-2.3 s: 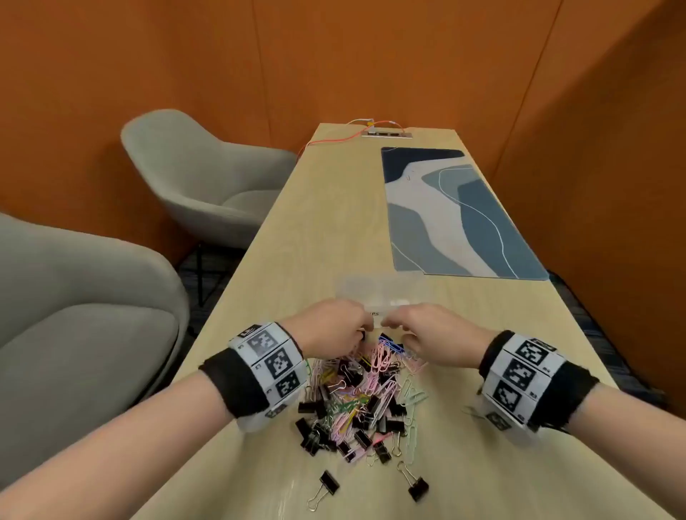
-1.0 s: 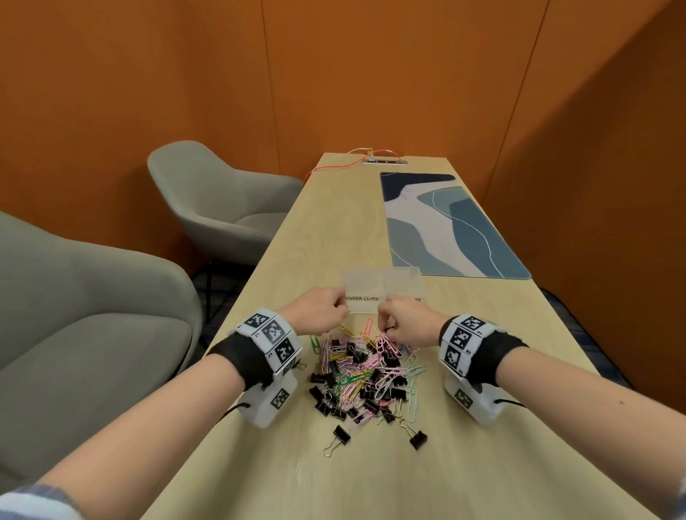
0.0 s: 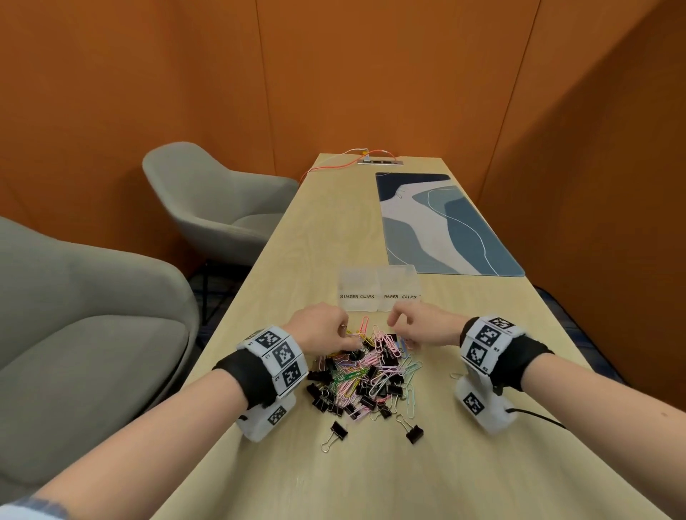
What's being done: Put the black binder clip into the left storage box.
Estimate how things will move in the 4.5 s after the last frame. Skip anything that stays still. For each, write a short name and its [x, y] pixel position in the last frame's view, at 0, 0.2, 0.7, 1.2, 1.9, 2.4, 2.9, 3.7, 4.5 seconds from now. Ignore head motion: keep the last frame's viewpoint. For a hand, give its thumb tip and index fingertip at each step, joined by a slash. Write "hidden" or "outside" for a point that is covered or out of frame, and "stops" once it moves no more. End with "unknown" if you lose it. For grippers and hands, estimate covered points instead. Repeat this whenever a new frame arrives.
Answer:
small black binder clip: hidden hidden [348, 320] [346, 306] [342, 289] stops
small black binder clip: hidden hidden [406, 320] [368, 275] [355, 287] stops
left hand: [363, 341]/[340, 336] [361, 349]/[343, 343] [354, 305]/[340, 313] [354, 278]/[348, 280] [344, 327]/[341, 319] [335, 328]/[343, 320] [380, 331]/[378, 325] [360, 331]/[362, 318] [356, 332]/[353, 328]
right hand: [399, 327]/[391, 326] [396, 340]/[390, 333] [410, 321]/[412, 321] [367, 273]/[377, 273] [367, 335]/[365, 331] [381, 328]/[371, 308] [385, 330]/[368, 317] [396, 355]/[383, 344] [382, 336]/[384, 337]

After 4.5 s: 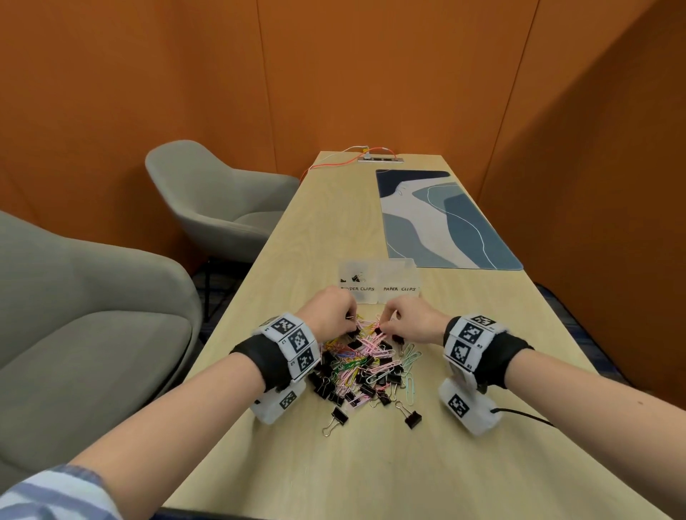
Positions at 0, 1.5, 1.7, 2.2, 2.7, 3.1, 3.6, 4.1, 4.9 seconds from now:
black binder clip: hidden hidden [418, 304] [344, 277] stops
left hand: [356, 322]/[353, 318] [356, 267]/[348, 269] [357, 258]/[352, 268] [322, 288]/[322, 293] [363, 336]/[369, 328] [378, 341]/[377, 335] [353, 343]/[350, 332] [358, 336]/[348, 324] [387, 362]/[386, 348]
right hand: [381, 326]/[384, 327] [387, 321]/[402, 317] [389, 303]/[395, 302] [365, 263]/[357, 261] [403, 356]/[387, 336] [401, 352]/[401, 349] [401, 342]/[396, 339] [398, 350]/[400, 337] [411, 350]/[404, 346]

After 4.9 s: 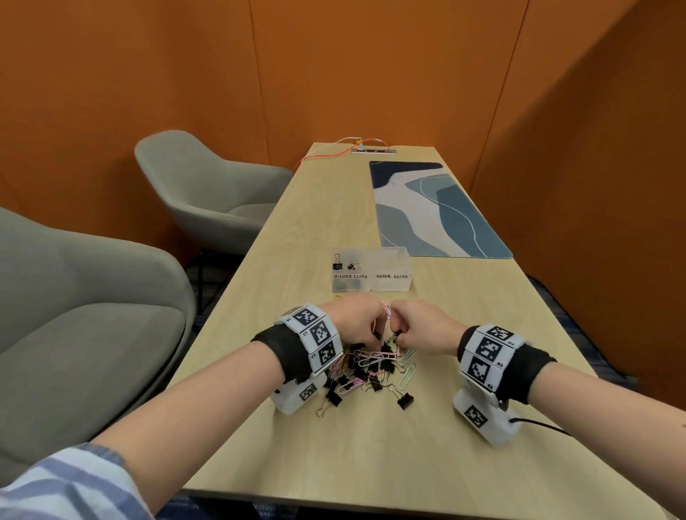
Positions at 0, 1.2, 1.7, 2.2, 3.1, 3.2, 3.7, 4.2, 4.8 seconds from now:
black binder clip: hidden [407, 304] [408, 304] [367, 249] hidden hidden hidden hidden hidden
black binder clip: hidden [369, 314] [382, 331] [345, 250] hidden hidden hidden hidden hidden
black binder clip: hidden hidden hidden hidden hidden hidden [389, 367] [394, 352] [389, 354]
left hand: [380, 347]/[379, 333] [378, 324]/[382, 314] [390, 337]/[392, 327] [352, 258]/[347, 257] [368, 336]/[362, 327] [367, 337]/[361, 327] [364, 334]/[366, 326] [367, 341]/[371, 334] [367, 377]/[373, 368]
right hand: [403, 335]/[396, 330] [409, 310]/[413, 299] [411, 310]/[416, 299] [371, 256]/[372, 247] [391, 346]/[380, 349] [395, 334]/[380, 336] [385, 372]/[372, 362] [390, 356]/[377, 349] [387, 364]/[382, 351]

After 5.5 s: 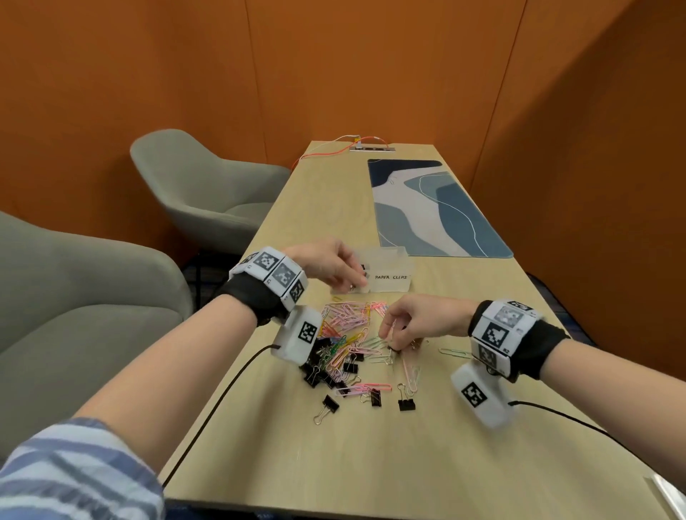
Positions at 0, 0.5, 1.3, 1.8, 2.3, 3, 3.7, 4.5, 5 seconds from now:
black binder clip: [380, 286] [375, 245] hidden hidden hidden hidden hidden hidden hidden
black binder clip: hidden hidden hidden hidden hidden hidden [367, 300] [354, 260] hidden
left hand: [363, 285]/[360, 279] [356, 245]/[353, 244] [327, 347]/[336, 327] [325, 344]/[335, 331] [334, 331]/[336, 321] [300, 316]/[313, 333] [325, 321]/[322, 320] [332, 249]/[348, 250] [302, 363]/[307, 347]
right hand: [394, 346]/[383, 339] [378, 243]/[374, 245] [368, 343]/[361, 341] [375, 351]/[368, 344] [371, 326]/[370, 326] [363, 330]/[359, 343] [366, 300]/[373, 302] [365, 258]/[350, 259] [334, 346]/[320, 346]

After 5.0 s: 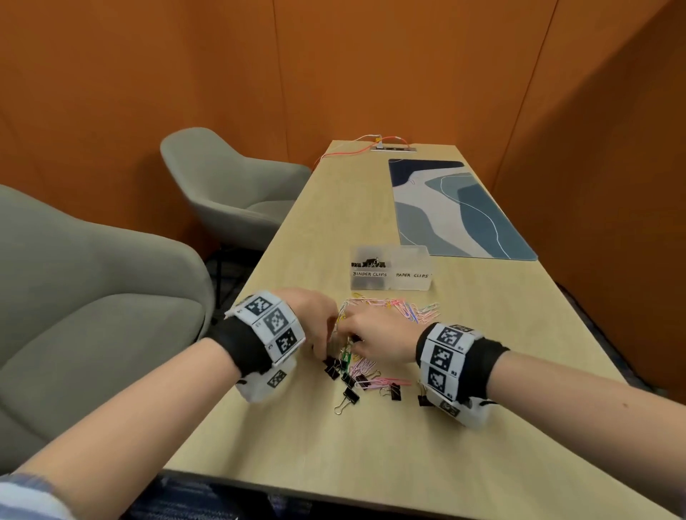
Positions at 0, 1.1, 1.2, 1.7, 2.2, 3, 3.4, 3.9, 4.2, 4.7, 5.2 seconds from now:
black binder clip: hidden hidden hidden [331, 354] [331, 354] [339, 356] [356, 352] [385, 296] [384, 252] [386, 254] hidden
black binder clip: [306, 330] [306, 330] [306, 330] [306, 330] [306, 330] [342, 275] [360, 248] hidden hidden hidden hidden
left hand: [323, 356]/[327, 341] [324, 345]/[335, 337] [333, 340]/[336, 331] [361, 252]/[365, 246] [323, 304]/[316, 291] [330, 312]/[328, 299] [368, 252]/[360, 244] [361, 264]/[354, 264] [356, 380]/[356, 365] [378, 328]/[363, 322] [352, 383]/[359, 379]
right hand: [354, 341]/[340, 341] [347, 360]/[344, 348] [349, 350]/[354, 339] [371, 251]/[381, 254] [370, 272]/[359, 277] [338, 363]/[328, 360] [360, 352]/[352, 346] [392, 301]/[389, 291] [387, 260]/[388, 253] [390, 264]/[389, 255] [378, 309]/[371, 306]

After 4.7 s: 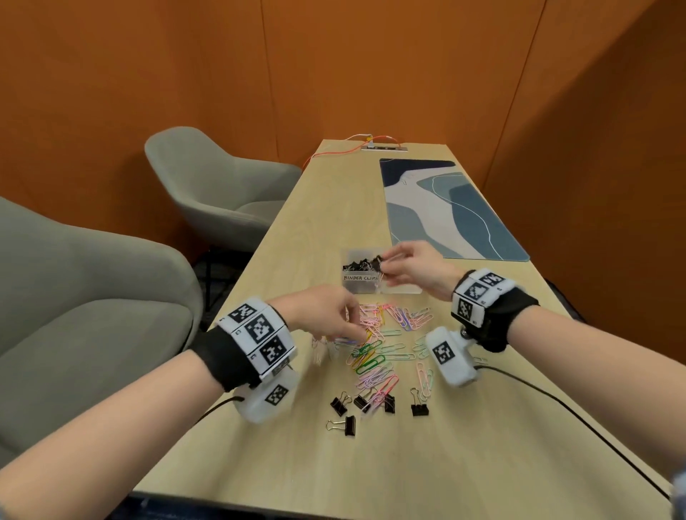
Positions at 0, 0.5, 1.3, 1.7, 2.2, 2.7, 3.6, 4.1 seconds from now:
black binder clip: [348, 426] [348, 426] [348, 426] [348, 426] [348, 426] [348, 426] [348, 426] [351, 408]
black binder clip: [389, 404] [389, 404] [414, 374] [420, 359] [418, 356] [426, 337] [432, 334] hidden
black binder clip: [362, 403] [362, 403] [362, 403] [362, 403] [375, 381] hidden hidden hidden
left hand: [370, 338]/[354, 332] [344, 397]/[351, 392] [362, 262]/[357, 251] [389, 411]/[365, 385] [373, 385]/[381, 370] [356, 430]/[378, 417] [344, 343]/[361, 360] [349, 418]/[352, 391]
right hand: [382, 270]/[381, 262] [370, 319]/[363, 315] [396, 366]/[391, 360] [411, 348]/[399, 351] [412, 347]/[406, 344] [423, 331]/[404, 330] [430, 321]/[402, 329] [410, 407]/[405, 397]

